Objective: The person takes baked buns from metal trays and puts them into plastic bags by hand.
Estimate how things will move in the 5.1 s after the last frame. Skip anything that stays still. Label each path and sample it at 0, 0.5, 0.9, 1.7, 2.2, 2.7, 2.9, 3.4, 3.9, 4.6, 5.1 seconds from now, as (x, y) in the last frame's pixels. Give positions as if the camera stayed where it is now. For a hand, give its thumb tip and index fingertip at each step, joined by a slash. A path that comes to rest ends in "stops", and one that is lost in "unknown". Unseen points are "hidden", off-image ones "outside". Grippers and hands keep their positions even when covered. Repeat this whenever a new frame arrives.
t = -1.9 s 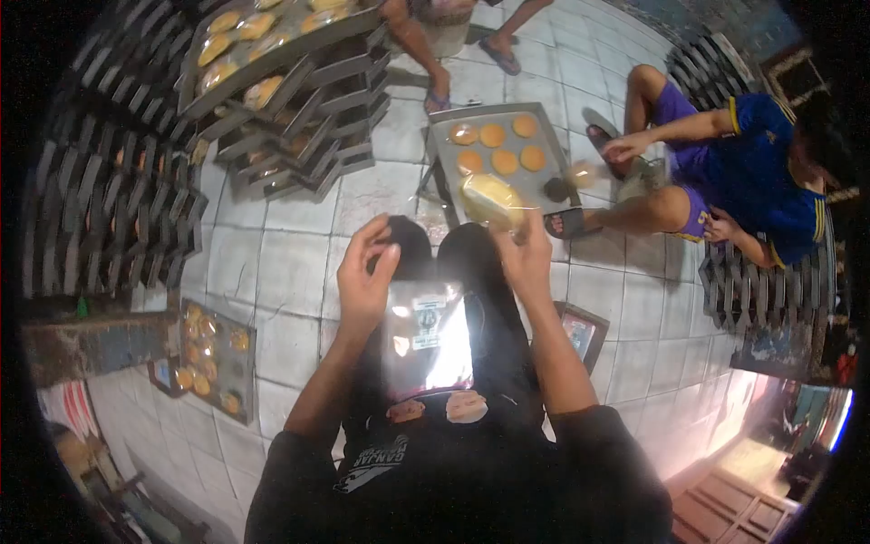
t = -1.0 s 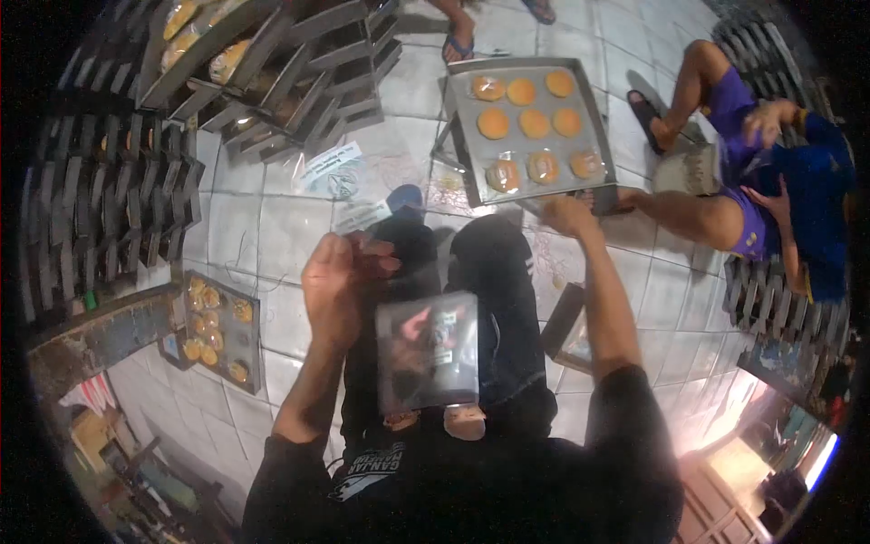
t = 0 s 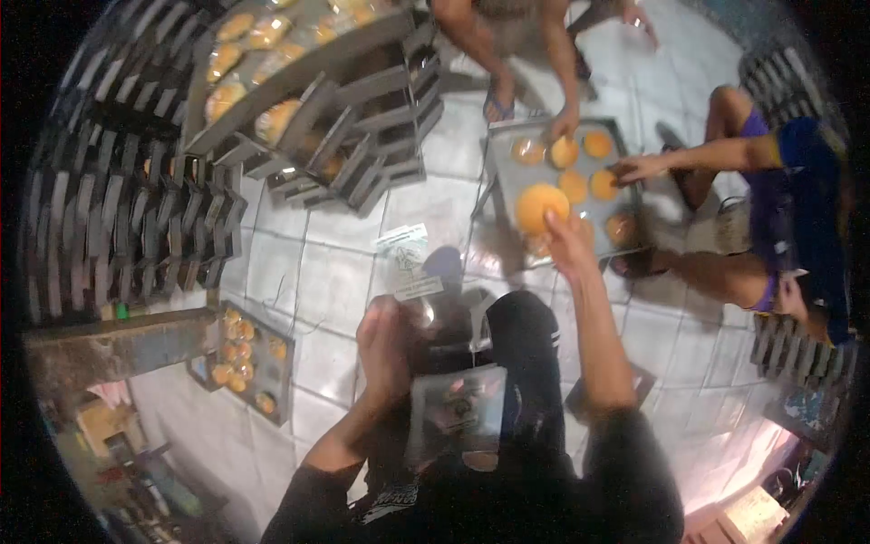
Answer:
round golden bun: (541, 208) (505, 351) (439, 340) (428, 251) (436, 280) (482, 306) (462, 259) (552, 188) (520, 201) stops
clear printed plastic bag: (411, 265) (468, 291) (448, 333) (432, 243) (438, 276) (482, 299) (463, 256) (552, 188) (520, 201) stops
clear printed plastic bag: hidden hidden hidden hidden hidden hidden hidden (440, 452) (457, 458) (362, 274) (351, 271)
left hand: (392, 305)/(404, 304) (424, 347)/(445, 333) (374, 385)/(411, 381) (353, 344)/(391, 313) (329, 371)/(377, 363) (371, 364)/(390, 363) (341, 382)/(356, 379) (408, 379)/(402, 340) (443, 458)/(447, 443) (401, 296)/(411, 305) (393, 291)/(397, 294)
right hand: (551, 211)/(549, 202) (487, 416)/(489, 436) (424, 448)/(414, 453) (400, 438)/(378, 428) (426, 451)/(429, 445) (422, 401)/(436, 386) (460, 371)/(465, 389) (544, 326)/(557, 308) (499, 471)/(495, 458) (581, 194)/(579, 198) (563, 182)/(579, 176)

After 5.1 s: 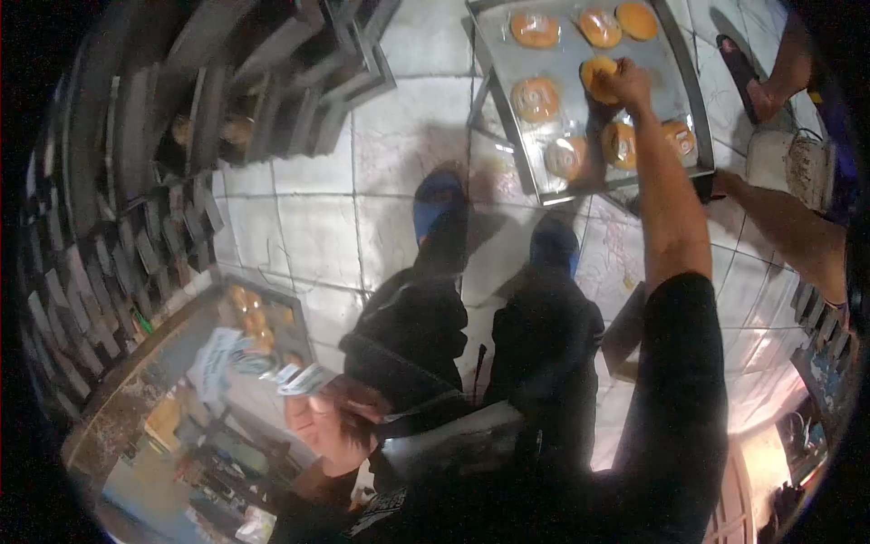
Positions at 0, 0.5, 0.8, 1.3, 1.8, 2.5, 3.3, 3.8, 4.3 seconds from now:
round golden bun: (601, 78) (641, 280) (448, 453) (369, 397) (363, 341) (386, 261) (455, 298) (433, 252) (509, 233)
clear printed plastic bag: (252, 364) (324, 273) (395, 296) (369, 340) (382, 293) (389, 270) (458, 278) (436, 239) (510, 228)
left hand: (307, 396)/(323, 378) (299, 435)/(322, 402) (334, 482)/(358, 459) (332, 496)/(360, 480) (319, 534)/(320, 512) (267, 438)/(296, 440) (307, 507)/(321, 503) (275, 508)/(287, 496) (348, 486)/(350, 476)
right hand: (594, 71)/(615, 63) (633, 440)/(679, 314) (454, 526)/outside (380, 536)/outside (371, 524)/(328, 530) (359, 529)/(371, 536) outside outside/(410, 537) (451, 524)/(472, 498)

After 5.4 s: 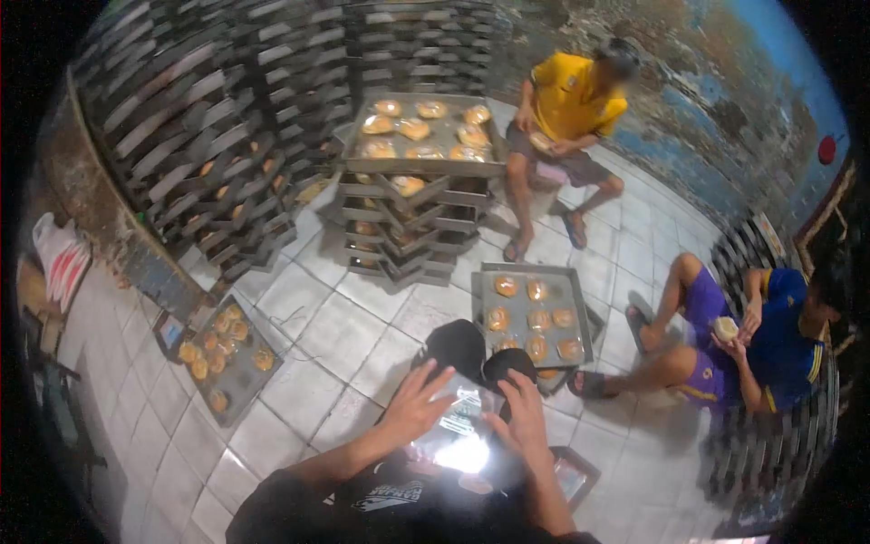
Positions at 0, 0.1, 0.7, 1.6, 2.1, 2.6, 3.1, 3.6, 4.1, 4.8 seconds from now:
round golden bun: hidden hidden hidden (521, 389) (522, 361) (499, 365) (467, 321) (474, 315) (469, 352) (465, 364)
clear printed plastic bag: (458, 422) (461, 416) (441, 293) (425, 293) (418, 298) (481, 338) (466, 315) (473, 316) (468, 351) (465, 363)
left hand: (437, 406)/(452, 390) (444, 409)/(460, 395) (466, 306)/(469, 313) (465, 303)/(456, 306) (470, 299)/(468, 305) (479, 307)/(488, 314) (453, 332)/(460, 323) (440, 291)/(475, 291) (438, 309)/(459, 316) (425, 337)/(429, 347)
right hand: (488, 411)/(503, 382) (490, 414)/(503, 385) (524, 428)/(524, 427) (546, 360)/(556, 365) (563, 332)/(574, 333) (509, 361)/(515, 350) (467, 355)/(464, 324) (447, 380)/(452, 376) (480, 334)/(483, 327) (479, 367)/(479, 373)

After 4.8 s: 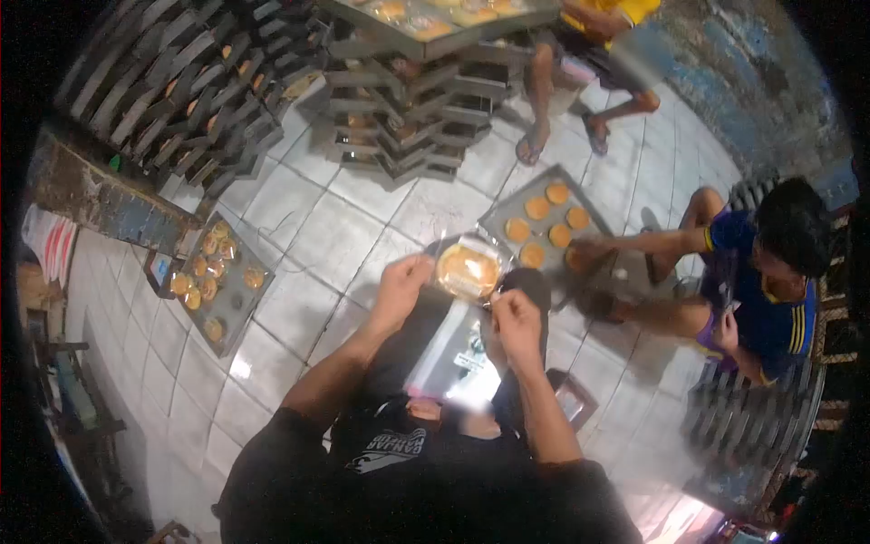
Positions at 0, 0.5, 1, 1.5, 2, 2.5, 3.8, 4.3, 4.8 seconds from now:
round golden bun: (469, 269) (555, 285) stops
round golden bun: (517, 228) (517, 228) (517, 228) (517, 228) (507, 230) (555, 252) (458, 226) (421, 225) (464, 285)
clear printed plastic bag: (469, 269) (555, 285) stops
clear printed plastic bag: hidden (490, 351) (498, 347) (444, 226) (451, 214) (472, 203) (458, 230) (421, 229) (463, 286)
left hand: (429, 259)/(433, 271) (474, 316)/(488, 288) (463, 338)/(462, 334) (446, 247)/(440, 257) (450, 233)/(449, 231) (458, 210)/(462, 212) (410, 204)/(462, 198) (386, 214)/(428, 203) (440, 252)/(480, 258)
right hand: (492, 298)/(492, 304) (584, 311)/(608, 298) (566, 337)/(566, 325) (522, 235)/(526, 233) (504, 233)/(510, 228) (550, 273)/(564, 244) (449, 316)/(454, 311) (458, 346)/(471, 346) (479, 305)/(489, 287)

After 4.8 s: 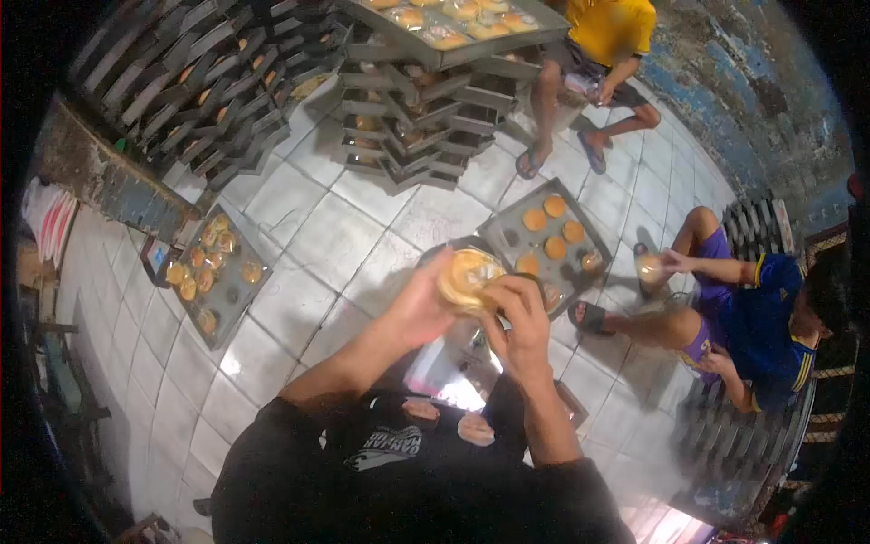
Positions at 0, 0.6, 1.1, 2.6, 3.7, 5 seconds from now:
round golden bun: (470, 277) (471, 260) (504, 272) (516, 226) stops
round golden bun: (527, 265) (527, 265) (527, 265) (527, 265) (572, 243) (484, 228)
clear printed plastic bag: (470, 277) (471, 256) (503, 275) (516, 226) stops
clear printed plastic bag: hidden hidden (471, 337) (476, 197) (483, 202) (484, 228)
left hand: (448, 247)/(486, 255) (435, 224)/(440, 233) (466, 253)/(471, 250) (480, 230)/(479, 234) (480, 222)/(482, 232) (475, 226)/(492, 219)
right hand: (484, 297)/(495, 279) (524, 243)/(518, 262) (512, 280)/(526, 262) (563, 283)/(570, 281) (572, 259)/(587, 248) (486, 271)/(483, 239)

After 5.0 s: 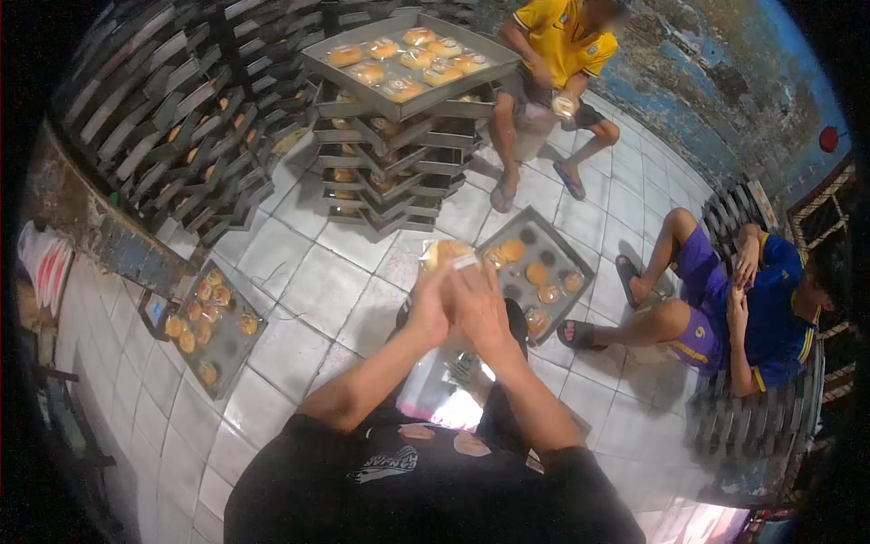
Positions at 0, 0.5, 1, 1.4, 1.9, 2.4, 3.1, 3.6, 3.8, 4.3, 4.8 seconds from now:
round golden bun: (450, 258) (429, 252) (412, 261) (410, 269) (416, 268) (444, 314) (451, 292) (507, 294) (521, 291) stops
clear printed plastic bag: (450, 258) (430, 257) (415, 269) (415, 276) (417, 276) (444, 314) (451, 292) (507, 294) (521, 291) stops
clear printed plastic bag: hidden hidden hidden hidden hidden hidden hidden (458, 358) (461, 360) (472, 350) (401, 266)
left hand: (440, 257)/(456, 250) (395, 235)/(430, 227) (380, 251)/(412, 241) (378, 252)/(412, 242) (382, 253)/(416, 242) (416, 281)/(437, 278) (409, 269)/(409, 275) (449, 287)/(443, 265) (451, 337)/(459, 305) (455, 357)/(458, 358) (429, 269)/(432, 274)
right hand: (457, 296)/(449, 269) (430, 384)/(433, 378) (445, 330)/(460, 326) (463, 323)/(469, 312) (448, 325)/(455, 316) (456, 335)/(460, 317) (487, 277)/(486, 294) (509, 297)/(525, 278) (533, 307)/(553, 286) (526, 342)/(526, 337) (534, 281)/(538, 282)

